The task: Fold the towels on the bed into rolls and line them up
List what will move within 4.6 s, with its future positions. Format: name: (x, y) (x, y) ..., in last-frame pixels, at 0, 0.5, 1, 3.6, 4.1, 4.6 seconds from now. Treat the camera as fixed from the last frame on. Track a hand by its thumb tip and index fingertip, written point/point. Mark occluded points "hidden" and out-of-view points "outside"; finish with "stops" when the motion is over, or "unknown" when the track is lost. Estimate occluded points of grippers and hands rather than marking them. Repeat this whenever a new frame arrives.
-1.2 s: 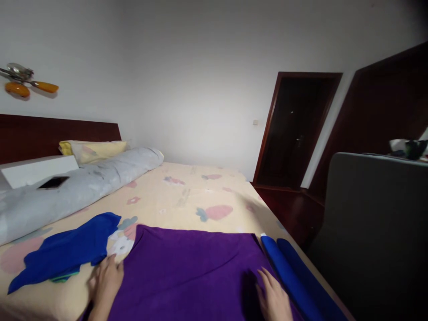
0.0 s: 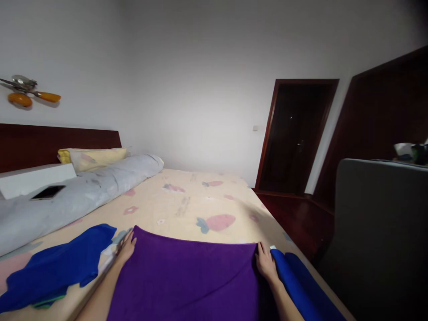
purple towel: (193, 281) (194, 285) (196, 284) (193, 295) stops
left hand: (133, 239)/(134, 232) (181, 248)/(182, 236) (145, 251)/(143, 241) outside (128, 305)/(125, 284) (186, 270)/(185, 256)
right hand: (258, 253)/(258, 244) (210, 254)/(210, 243) (249, 262)/(254, 252) (232, 319)/(224, 295) (264, 305)/(269, 286) (203, 280)/(205, 264)

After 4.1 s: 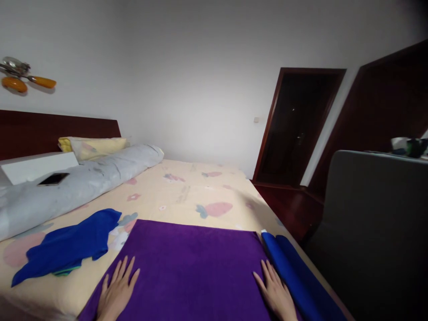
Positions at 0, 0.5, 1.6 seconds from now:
left hand: (136, 276)/(132, 259) (186, 249)/(185, 237) (148, 233)/(145, 225)
right hand: (254, 276)/(260, 262) (202, 256)/(204, 244) (246, 242)/(251, 234)

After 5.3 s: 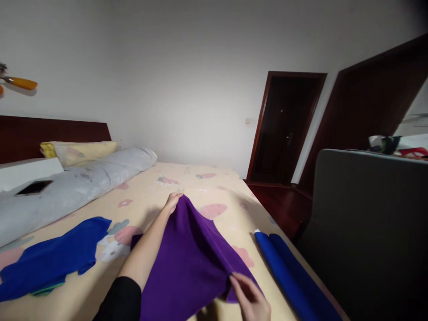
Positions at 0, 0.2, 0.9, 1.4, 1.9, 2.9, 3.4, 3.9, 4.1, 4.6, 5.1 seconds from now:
purple towel: (186, 260) (192, 249) (199, 218) (197, 220) (198, 219) (191, 220) (193, 263) (193, 278) stops
left hand: (185, 192)/(185, 195) (173, 184)/(173, 184) (156, 182)/(154, 180) (152, 187)/(149, 186) (150, 188)/(146, 186) (149, 221)/(150, 221) (136, 309)/(137, 309) outside (150, 295)/(158, 296) (169, 304)/(168, 280) (187, 285)/(193, 265)
right hand: (235, 271)/(234, 266) (247, 229)/(245, 224) (245, 186)/(243, 184) (242, 186)/(242, 191) (244, 183)/(245, 186) (239, 225)/(239, 225) (248, 304)/(247, 310) outside (235, 288)/(230, 282) (217, 304)/(221, 278) (191, 291)/(186, 269)

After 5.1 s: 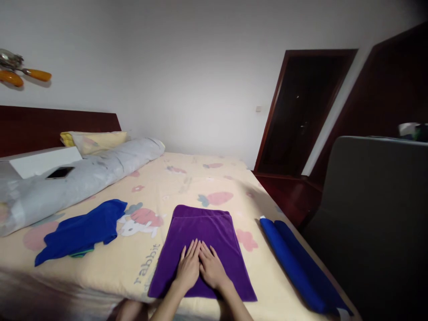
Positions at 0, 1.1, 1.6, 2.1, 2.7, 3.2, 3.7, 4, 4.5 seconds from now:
purple towel: (201, 251) (201, 251) (201, 251) (201, 251) (201, 251) (201, 251) (201, 250) (202, 243) (202, 242)
left hand: (196, 258)/(201, 243) (181, 225)/(181, 217) (175, 223)/(171, 216) (196, 234)/(195, 224) (188, 256)/(188, 239) (158, 296)/(166, 277) (152, 282)/(159, 277) (159, 260)/(161, 257) (155, 256)/(161, 247)
right hand: (199, 263)/(195, 246) (217, 225)/(219, 218) (224, 222)/(232, 216) (198, 238)/(199, 226) (215, 257)/(218, 240) (245, 298)/(238, 281) (248, 288)/(244, 281) (245, 265)/(241, 267) (248, 267)/(243, 257)

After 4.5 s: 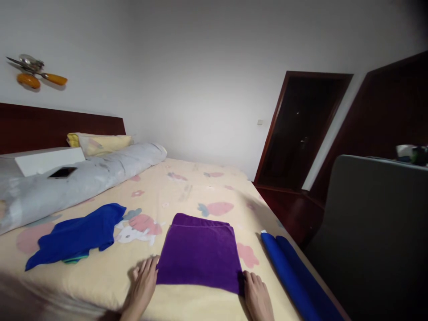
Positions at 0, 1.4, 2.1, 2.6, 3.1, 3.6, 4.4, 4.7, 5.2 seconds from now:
purple towel: (201, 254) (201, 254) (201, 252) (201, 258) (201, 256) (201, 255) (202, 247) stops
left hand: (152, 267)/(158, 257) (179, 288)/(187, 267) (151, 279)/(167, 272) (149, 284)/(159, 279) (161, 271)/(170, 254) (180, 284)/(187, 263) (165, 253)/(167, 249) (168, 241)/(169, 235) (193, 266)/(201, 247)
right hand: (248, 286)/(243, 274) (218, 293)/(214, 272) (243, 290)/(234, 276) (247, 289)/(240, 287) (238, 275)/(233, 261) (219, 290)/(218, 267) (239, 259)/(235, 259) (237, 250)/(235, 246) (208, 266)/(206, 248)

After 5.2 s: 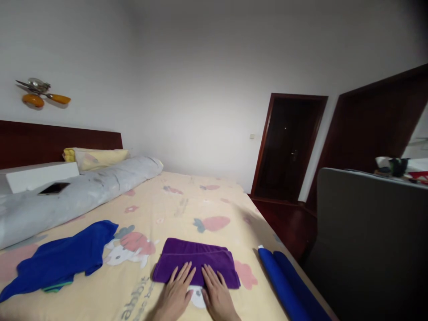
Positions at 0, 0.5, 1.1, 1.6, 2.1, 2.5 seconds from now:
left hand: (188, 289)/(196, 267) (157, 281)/(171, 265) (157, 271)/(165, 263) (177, 275)/(188, 254) (168, 279)/(178, 260) (158, 268)/(165, 262)
right hand: (203, 288)/(201, 267) (231, 286)/(222, 270) (237, 281)/(229, 270) (211, 276)/(205, 259) (221, 283)/(216, 264) (237, 275)/(232, 267)

